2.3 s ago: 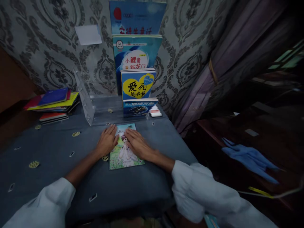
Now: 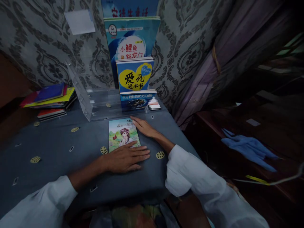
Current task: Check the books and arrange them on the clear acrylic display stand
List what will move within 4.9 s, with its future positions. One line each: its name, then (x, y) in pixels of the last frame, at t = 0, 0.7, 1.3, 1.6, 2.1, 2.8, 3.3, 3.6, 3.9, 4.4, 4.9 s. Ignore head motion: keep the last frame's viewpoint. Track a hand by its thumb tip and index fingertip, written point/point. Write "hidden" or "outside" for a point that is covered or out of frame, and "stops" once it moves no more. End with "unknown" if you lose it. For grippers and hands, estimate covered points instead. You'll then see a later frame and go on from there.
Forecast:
green book with girl on cover: (124, 138) (124, 138) (124, 138) (124, 138) (124, 138) (124, 138) (124, 138) (125, 139) (116, 141) (108, 136) (108, 136)
left hand: (142, 169)/(152, 158) (120, 131)/(122, 122) (111, 128)/(115, 121) (112, 128)/(115, 121) (112, 128)/(116, 121) (112, 128)/(115, 121) (113, 128)/(117, 123) (121, 133)/(121, 126) (119, 131)/(120, 126) (129, 141)/(124, 130) (125, 136)/(123, 136)
right hand: (131, 121)/(128, 117) (131, 124)/(128, 119) (111, 150)/(107, 138) (109, 173)/(102, 158) (128, 173)/(121, 153) (127, 130)/(125, 121) (131, 125)/(126, 119) (132, 125)/(127, 120) (134, 123)/(128, 120) (133, 126)/(127, 124) (135, 124)/(129, 122)

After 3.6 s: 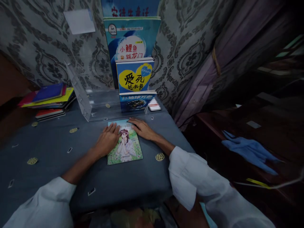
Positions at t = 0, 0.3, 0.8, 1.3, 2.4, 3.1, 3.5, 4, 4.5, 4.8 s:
green book with girl on cover: (124, 141) (115, 142) (106, 137) (106, 137) (110, 140) (116, 135) stops
left hand: (120, 134)/(120, 127) (118, 132)/(119, 127) (128, 142)/(123, 131) (124, 138)/(122, 137) (114, 133)/(110, 128) (113, 128)/(112, 127) (128, 155)/(129, 141) (127, 151)/(129, 144) stops
right hand: (131, 126)/(126, 121) (133, 124)/(127, 121) (133, 127)/(126, 125) (134, 125)/(128, 123) (128, 131)/(123, 124) (126, 126)/(122, 121) (126, 126)/(122, 121) (127, 133)/(122, 128) (128, 144)/(123, 132) (128, 150)/(123, 131)

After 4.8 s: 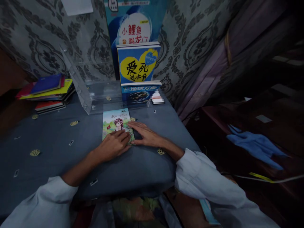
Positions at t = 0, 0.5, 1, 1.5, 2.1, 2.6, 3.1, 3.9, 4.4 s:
green book with girl on cover: (118, 127) (118, 128) (118, 128) (118, 128) (118, 129) (117, 129) (119, 131) (124, 121) (140, 113)
left hand: (130, 145)/(131, 137) (127, 123)/(131, 119) (126, 122)/(129, 115) (124, 146)/(127, 130) (114, 135)/(109, 123) (101, 119)/(101, 117) (108, 122)/(108, 120) (116, 127)/(118, 120) (126, 115)/(125, 117)
right hand: (130, 143)/(125, 124) (130, 144)/(127, 120) (130, 144)/(126, 125) (130, 144)/(126, 127) (129, 143)/(125, 128) (125, 142)/(123, 127) (125, 142)/(124, 126) (146, 124)/(141, 121) (150, 116)/(147, 115)

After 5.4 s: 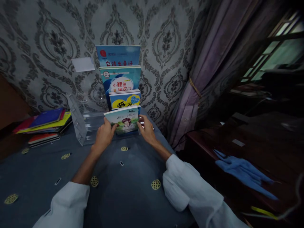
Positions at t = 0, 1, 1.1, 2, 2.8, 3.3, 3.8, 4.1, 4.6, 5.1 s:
green book with girl on cover: (123, 122) (128, 122) (128, 122) (127, 122) (128, 123) stops
left hand: (115, 124)/(108, 119) (117, 126)/(115, 126) (116, 126)/(115, 125) (116, 124)/(115, 124) (116, 124)/(115, 126) (116, 125)/(116, 125) (116, 125)/(117, 125) (117, 125)/(117, 125) (117, 125)/(116, 124) (118, 124)/(115, 120)

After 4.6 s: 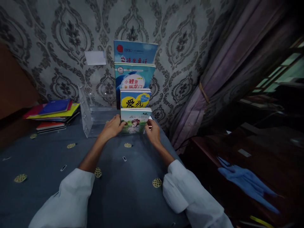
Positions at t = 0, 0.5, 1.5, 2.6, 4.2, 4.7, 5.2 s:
blue book with white circle design: (56, 106) (56, 106) (56, 106) (56, 106) (66, 146) (68, 149) (68, 159)
left hand: (124, 122)/(122, 120) (125, 120)/(123, 116) (125, 122)/(122, 113) (67, 116)/(83, 107) (76, 150)/(73, 150) (67, 145)/(67, 137) unknown
right hand: (146, 124)/(144, 119) (146, 122)/(145, 116) (145, 123)/(143, 118) (111, 155)/(106, 153) (111, 156)/(106, 157) stops

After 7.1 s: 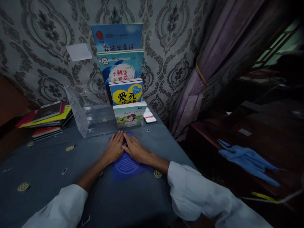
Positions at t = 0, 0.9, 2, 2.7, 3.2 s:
left hand: (123, 144)/(125, 134) (125, 144)/(121, 135) (132, 145)/(133, 135) stops
right hand: (122, 147)/(121, 134) (130, 139)/(127, 132) (133, 134)/(130, 130) (133, 134)/(130, 130) (131, 136)/(128, 132)

